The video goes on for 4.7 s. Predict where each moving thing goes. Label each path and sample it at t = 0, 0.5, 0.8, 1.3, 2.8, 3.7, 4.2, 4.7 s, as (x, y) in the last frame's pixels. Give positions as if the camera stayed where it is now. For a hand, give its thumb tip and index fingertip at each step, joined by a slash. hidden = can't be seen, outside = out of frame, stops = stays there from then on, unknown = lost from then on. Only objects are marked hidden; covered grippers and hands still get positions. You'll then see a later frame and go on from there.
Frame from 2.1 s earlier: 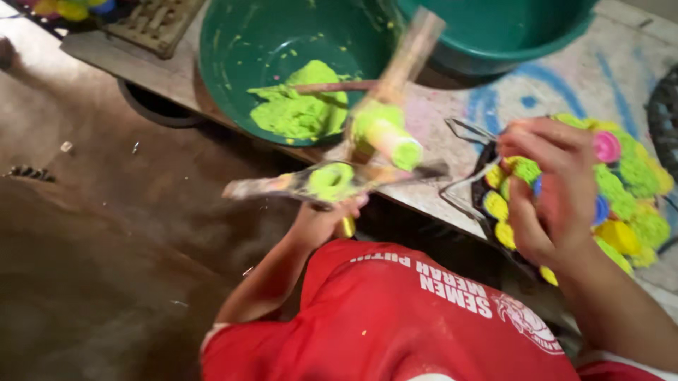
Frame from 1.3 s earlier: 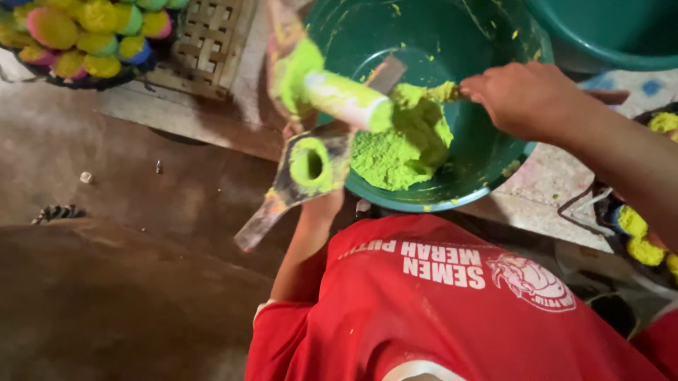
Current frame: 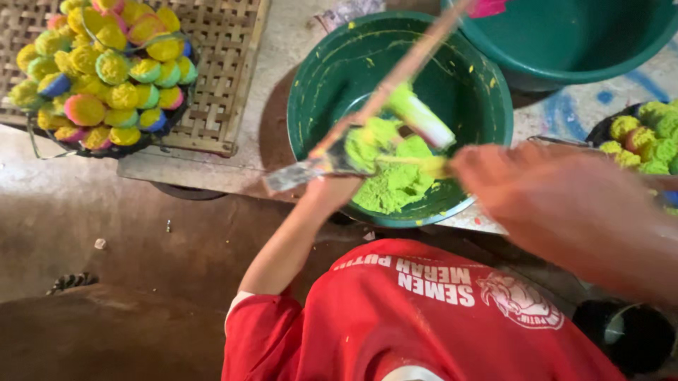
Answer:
wooden press base with brass tube: (344, 153) (340, 143) (362, 150) (366, 145) (286, 79) (677, 252) outside outside
wooden press top with white plunger: (390, 93) (373, 76) (407, 85) (414, 88) (282, 6) outside outside outside
long wooden spatula: (498, 171) (507, 158) (491, 166) (486, 150) (411, 163) (387, 169) stops
left hand: (381, 159)/(368, 117) (377, 135)/(358, 95) (383, 133)/(363, 95) (393, 153)/(381, 106) (313, 78)/(290, 52) outside outside outside
right hand: (489, 188)/(470, 156) (501, 175)/(483, 149) (449, 172)/(441, 161) (443, 164)/(433, 147) (408, 168)/(399, 144) outside outside outside

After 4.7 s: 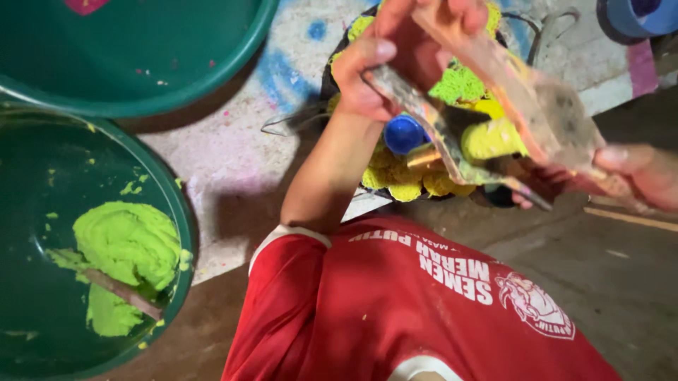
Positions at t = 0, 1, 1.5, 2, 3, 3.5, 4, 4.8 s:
wooden press base with brass tube: (450, 148) (433, 119) (442, 107) (444, 98) (463, 112) (465, 99) (464, 101) (458, 93)
wooden press top with white plunger: (546, 122) (489, 100) (494, 88) (501, 79) (518, 97) (504, 84) (499, 83) (492, 70)
left hand: (383, 61)/(424, 17) outside/(394, 8) outside outside (395, 31)/outside outside/(414, 9) outside/(414, 10) outside
right hand: (595, 143)/(525, 170) (526, 131)/(497, 170) (529, 122)/(500, 163) (544, 115)/(505, 151) (564, 125)/(511, 156) (542, 101)/(535, 144) (535, 101)/(533, 144) (530, 82)/(529, 122)

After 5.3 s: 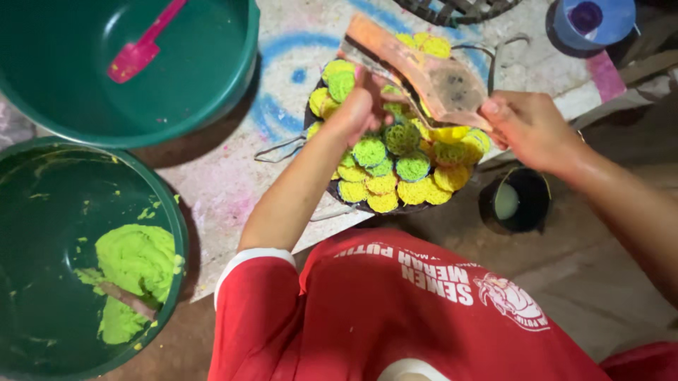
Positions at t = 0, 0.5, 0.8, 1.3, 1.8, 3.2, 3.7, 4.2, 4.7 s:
wooden press base with brass tube: (422, 106) (465, 65) (408, 224) outside outside outside outside outside outside
wooden press top with white plunger: (450, 90) (509, 61) (439, 210) outside outside outside outside outside outside
long wooden spatula: (122, 295) (122, 295) (122, 295) (122, 295) (122, 295) (199, 301) (118, 234) (43, 265) (108, 273)
left hand: (369, 66)/(393, 72) (384, 155)/(402, 112) (425, 206)/(428, 174) outside/(288, 354) outside outside outside outside outside
right hand: (486, 102)/(497, 133) (544, 93)/(506, 115) (504, 225)/(492, 156) outside/(362, 364) (59, 342)/(12, 357) outside/(124, 366) (51, 332)/(26, 329) outside (53, 357)/outside

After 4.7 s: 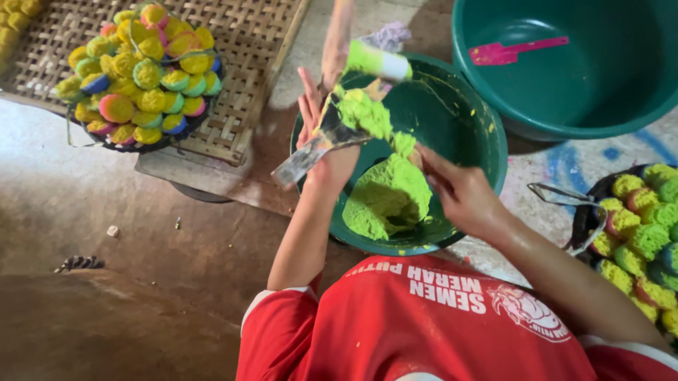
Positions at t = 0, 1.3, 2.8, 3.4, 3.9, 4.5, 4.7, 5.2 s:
wooden press base with brass tube: (344, 122) (354, 166) (365, 190) (375, 193) (381, 198) (464, 193) (492, 195) (488, 203)
wooden press top with white plunger: (341, 55) (387, 107) (404, 112) (418, 115) (429, 123) (526, 122) (556, 117) (547, 119)
long wooden spatula: (424, 161) (475, 204) (515, 232) (519, 244) (529, 276) (580, 296) (600, 289) (632, 279)
left hand: (359, 129)/(345, 91) (369, 162)/(357, 110) (360, 151)/(360, 102) (363, 151)/(371, 103) (371, 152)/(380, 110) (456, 139)/(479, 101) (479, 144)/(505, 101) (477, 155)/(493, 112)
right hand: (438, 181)/(427, 146) (473, 211)/(443, 170) (458, 183)/(444, 165) (445, 209)/(440, 191) (482, 224)/(492, 212) (523, 248)/(528, 228) (571, 238)/(571, 214) (573, 239)/(566, 219)

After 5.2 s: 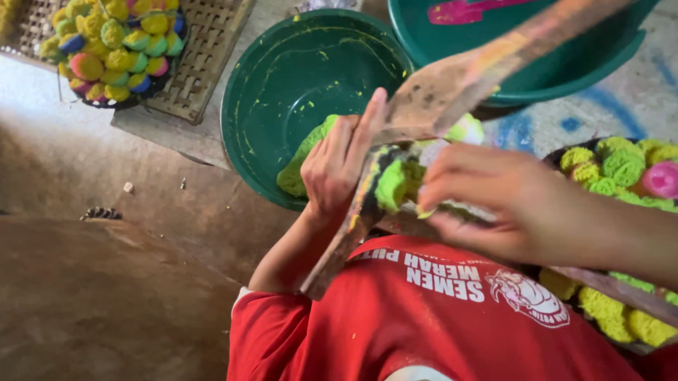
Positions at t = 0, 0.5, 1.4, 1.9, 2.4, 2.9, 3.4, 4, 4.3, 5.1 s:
wooden press base with brass tube: (376, 185) (258, 174) (204, 159) (286, 121) (272, 134) (227, 97) (263, 111) (494, 186) (587, 238) outside
wooden press top with white plunger: (432, 97) (260, 100) (203, 87) (306, 56) (293, 70) (221, 19) (248, 42) (618, 132) outside outside
long wooden spatula: (540, 262) (453, 149) (407, 145) (440, 168) (435, 123) (359, 95) (361, 157) (346, 137) stops
left hand: (370, 135)/(373, 90) (289, 147)/(269, 129) (236, 144)/(211, 106) (289, 108)/(258, 55) (292, 138)/(273, 92) (216, 73)/(209, 40) (282, 113)/(252, 76) (494, 214)/(507, 198) (605, 257)/(610, 243) outside
right hand: (447, 223)/(438, 203) (458, 148)/(458, 143) (454, 139)/(455, 112) (379, 180)/(365, 140) (345, 141)/(346, 132) (329, 127)/(300, 81) (346, 163)/(343, 150) outside/(651, 50) outside outside

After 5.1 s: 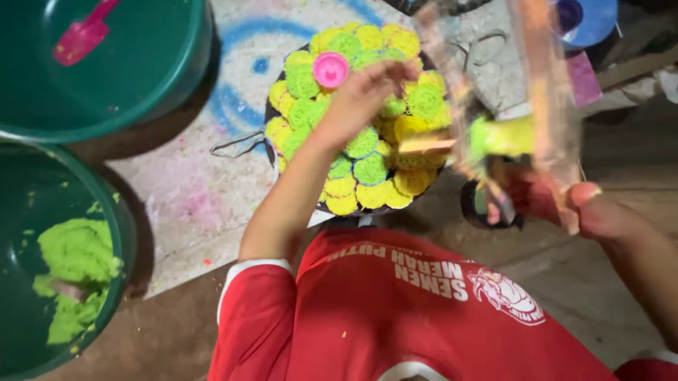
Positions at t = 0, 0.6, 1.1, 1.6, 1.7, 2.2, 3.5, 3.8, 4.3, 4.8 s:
wooden press base with brass tube: (464, 138) (570, 102) (463, 135) (453, 111) (446, 108) (427, 98) (441, 82) (462, 68) (393, 79) (343, 65)
wooden press top with white plunger: (551, 127) (664, 131) (540, 134) (504, 75) (489, 72) (464, 78) (482, 66) (507, 51) (430, 52) (363, 31)
left hand: (404, 88)/(413, 75) (401, 125)/(401, 127) (407, 57)/(443, 42) outside/(409, 9) outside/(390, 13) outside/(379, 8) outside (417, 83)/(417, 57) outside outside
right hand: (598, 184)/(500, 178) (659, 183)/(543, 133) (570, 183)/(489, 182) (546, 100)/(509, 145) (532, 95)/(501, 143) (494, 96)/(485, 143) (511, 82)/(495, 123) (530, 78)/(506, 121) (478, 75)/(465, 124) (401, 28)/(425, 77)

